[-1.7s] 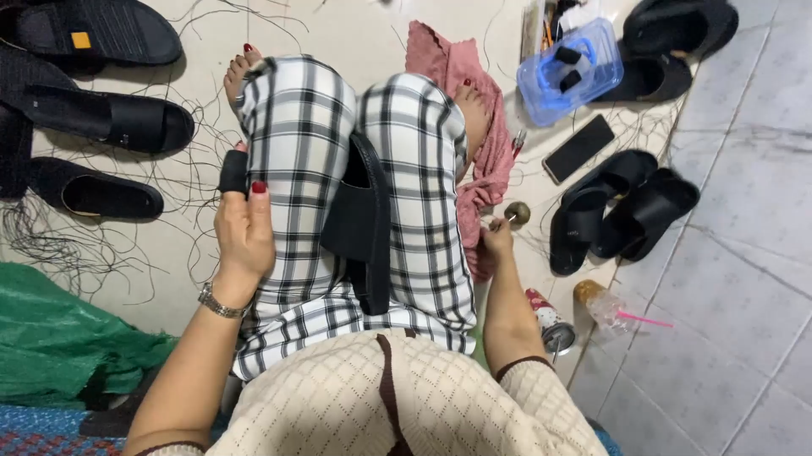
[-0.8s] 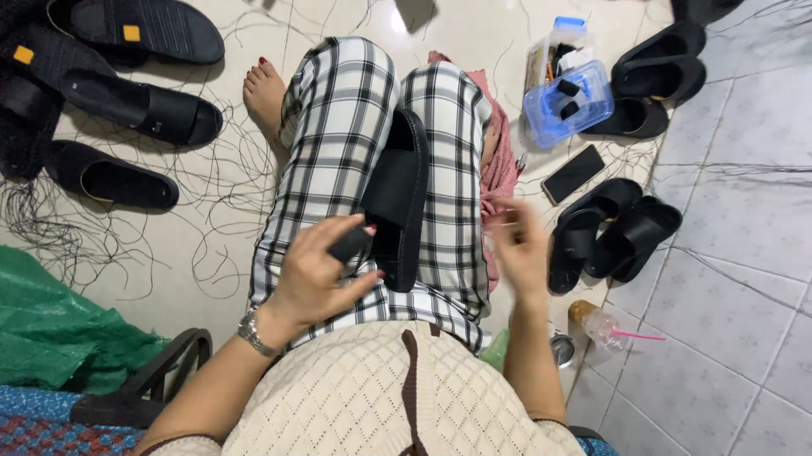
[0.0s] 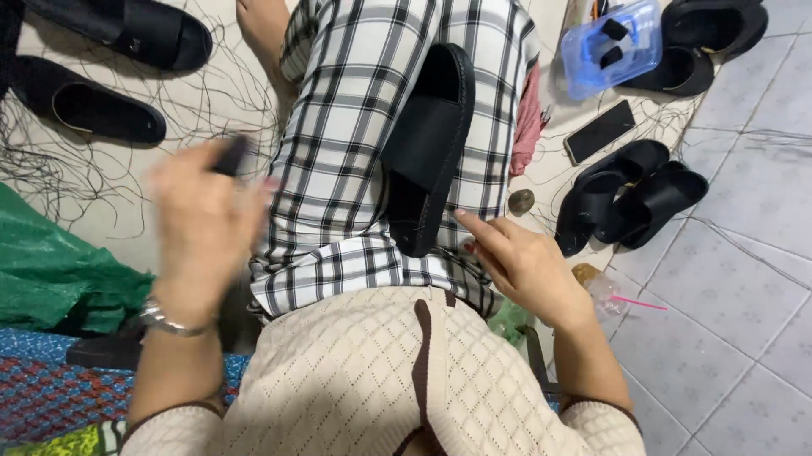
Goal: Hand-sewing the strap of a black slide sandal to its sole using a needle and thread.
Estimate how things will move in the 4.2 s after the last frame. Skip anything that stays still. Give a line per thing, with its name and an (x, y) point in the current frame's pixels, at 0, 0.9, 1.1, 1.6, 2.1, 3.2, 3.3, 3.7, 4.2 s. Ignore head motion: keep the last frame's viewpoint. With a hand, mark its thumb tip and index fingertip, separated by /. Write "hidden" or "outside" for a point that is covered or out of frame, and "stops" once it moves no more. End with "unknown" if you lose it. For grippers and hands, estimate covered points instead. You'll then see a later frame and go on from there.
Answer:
black slide sandal: (430, 148) (431, 123) stops
sewing awl with round handle: (467, 223) (457, 212) (457, 209) (452, 215) (446, 216) (450, 207) (447, 209) stops
black sewing thread: (374, 220) (395, 217) (396, 216) hidden hidden (381, 207) (384, 211) (400, 210) (401, 216)
left hand: (270, 183)/(243, 157) (417, 235)/(389, 197) (421, 233)/(389, 198) (425, 230)/(399, 193) (422, 229)/(395, 194) (397, 223)/(369, 223) (392, 219)/(365, 228) (387, 220)/(386, 202) (388, 222)/(391, 205)
right hand: (475, 246)/(463, 212) (471, 225)/(438, 200) (472, 223)/(440, 199) (461, 226)/(437, 203) (457, 226)/(429, 211) (446, 214)/(433, 206) (451, 218)/(432, 203) (454, 213)/(444, 202) (460, 217)/(436, 200)

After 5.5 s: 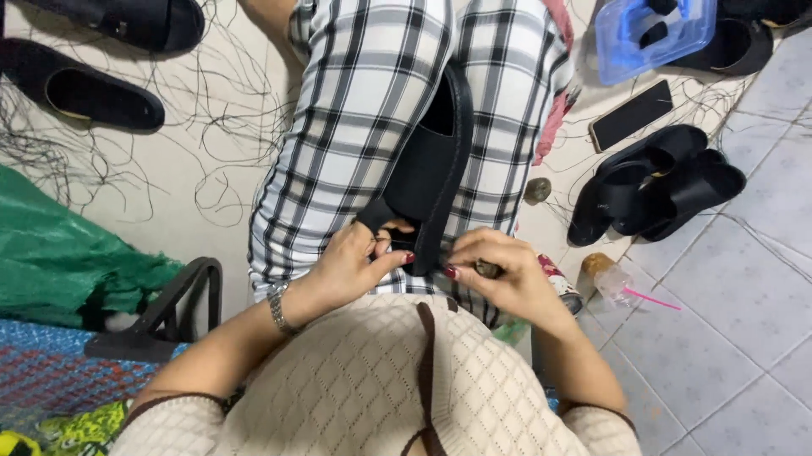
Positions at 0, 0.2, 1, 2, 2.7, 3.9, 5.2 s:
black slide sandal: (430, 168) (432, 169) (422, 183) (434, 170) stops
sewing awl with round handle: (478, 267) (481, 259) (497, 265) hidden (470, 268) (458, 249) (446, 245)
black sewing thread: (391, 243) (393, 241) (444, 265) (483, 263) (437, 268) (298, 229) (330, 255)
left hand: (407, 258)/(395, 241) (412, 256)/(406, 233) (416, 264)/(411, 243) (311, 213)/(314, 193) (410, 250)/(394, 264) (113, 186)/(84, 189) (422, 273)/(378, 235)
right hand: (450, 276)/(449, 266) (444, 285)/(449, 257) (476, 274)/(485, 277) unknown

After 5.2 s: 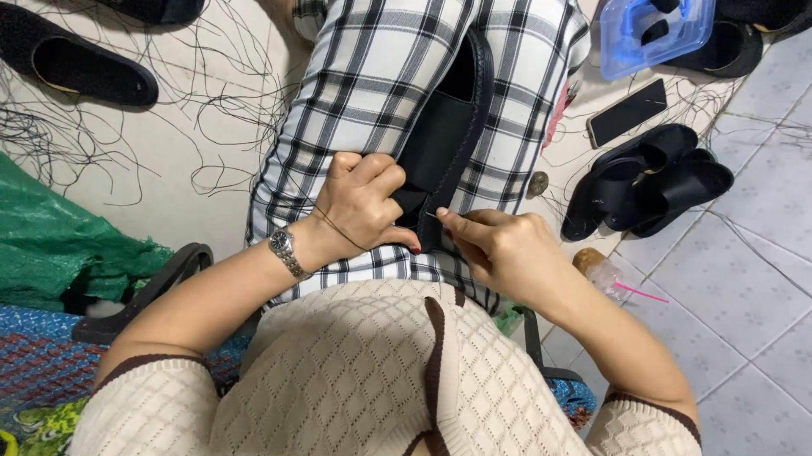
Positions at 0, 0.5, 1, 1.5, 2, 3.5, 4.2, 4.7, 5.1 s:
sewing awl with round handle: (457, 223) (463, 224) (462, 223) (461, 221) (493, 249) hidden (482, 226) (494, 295) (469, 223)
black sewing thread: (336, 229) (342, 191) (410, 208) (422, 213) (406, 219) (487, 228) (435, 208) (338, 204) (359, 207)
left hand: (431, 251)/(386, 211) (225, 199)/(226, 210) (405, 225)/(378, 229) (407, 224)/(413, 204) (423, 232)/(403, 223) (340, 183)/(336, 168) (407, 185)/(402, 184) (239, 229)/(253, 212) (239, 170)/(161, 182)
right hand: (462, 235)/(440, 222) (468, 238)/(459, 216) (463, 227)/(463, 220) (469, 224)/(458, 218) (469, 260)/(466, 242) unknown

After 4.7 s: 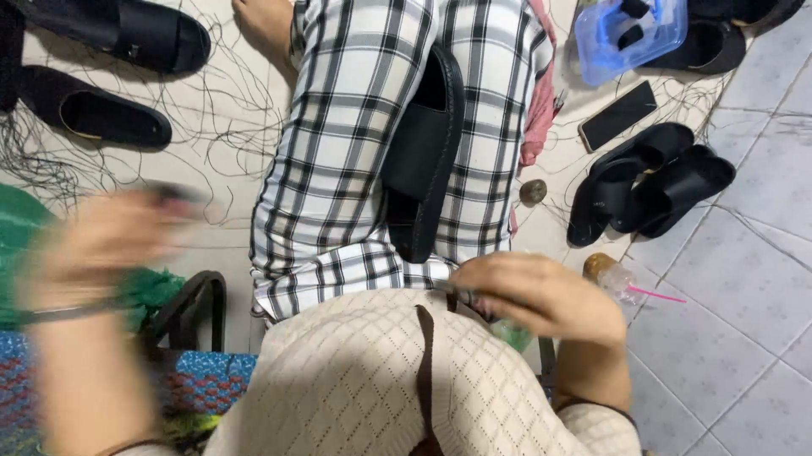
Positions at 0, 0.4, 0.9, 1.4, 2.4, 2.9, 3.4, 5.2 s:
sewing awl with round handle: (469, 295) (445, 230) (446, 234) (435, 232) (443, 224) (469, 249) (474, 248) hidden
black sewing thread: (324, 224) (344, 225) hidden hidden (409, 222) (425, 244) (422, 246) (478, 239)
left hand: (229, 255)/(243, 239) (226, 200)/(154, 217) (405, 252)/(409, 166) (400, 257)/(401, 166) (399, 238)/(396, 224) (400, 232)/(393, 211) (403, 226)/(394, 215) (362, 230)/(374, 218)
right hand: (473, 304)/(449, 275) (458, 248)/(428, 214) (459, 259)/(428, 211) (442, 243)/(416, 230) (449, 231)/(444, 221) (442, 258)/(440, 250) (435, 261)/(438, 245) (730, 231)/(749, 204)

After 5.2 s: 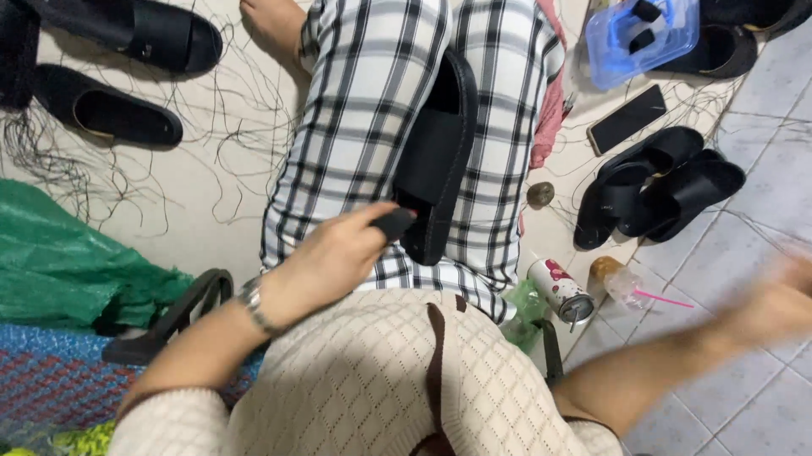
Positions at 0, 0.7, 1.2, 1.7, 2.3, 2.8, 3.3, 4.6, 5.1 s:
black slide sandal: (434, 156) (434, 156) (434, 156) (434, 156) (418, 163) stops
sewing awl with round handle: hidden (474, 237) (431, 307) (452, 222) (442, 230) (437, 227) (440, 225) (514, 246) (497, 243)
black sewing thread: (488, 241) (428, 221) (379, 245) (342, 221) (370, 220) (396, 219) (398, 218) (456, 244) (412, 215)
left hand: (376, 232)/(386, 220) (399, 199)/(392, 203) (301, 226)/(326, 238) (251, 195)/(154, 153) (411, 260)/(408, 172) (403, 245)/(377, 204) (388, 231)/(391, 216) (418, 228)/(403, 223) (298, 195)/(284, 212)
right hand: (745, 231)/(763, 204) (441, 227)/(445, 235) (443, 312)/(420, 291) (467, 243)/(436, 209) (454, 245)/(428, 230) (435, 234)/(428, 226) (441, 230)/(443, 226) (487, 259)/(489, 260) (561, 219)/(573, 209)

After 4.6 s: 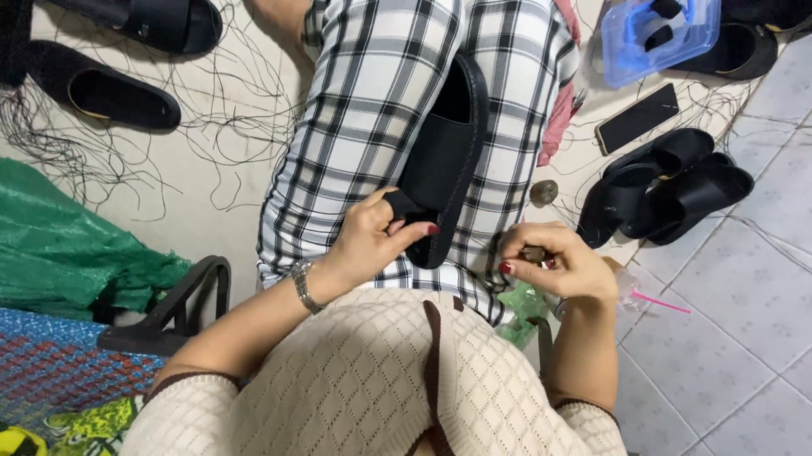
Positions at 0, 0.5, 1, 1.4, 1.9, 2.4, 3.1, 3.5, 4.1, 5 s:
sewing awl with round handle: (529, 255) (512, 250) (496, 246) (482, 243) (442, 307) (469, 223) (459, 226) (453, 226) (460, 219) (497, 242)
black sewing thread: (469, 247) (428, 215) (494, 245) (441, 228) (424, 238) (333, 209) hidden hidden (421, 220) (447, 237)
left hand: (432, 227)/(416, 221) (312, 183)/(295, 199) (384, 232)/(384, 226) (407, 207)/(393, 213) (406, 215)/(417, 224) (37, 147)/(48, 189) (420, 257)/(429, 163) (422, 257)/(427, 163) (397, 232)/(410, 215) (428, 228)/(426, 217)
right hand: (500, 266)/(503, 267) (579, 232)/(594, 223) (734, 266)/(746, 265) (455, 238)/(458, 238) (432, 293)/(426, 290) (487, 248)/(457, 209) (473, 245)/(444, 220) (455, 236)/(437, 225) (458, 225)/(462, 224) (463, 256)/(466, 255)

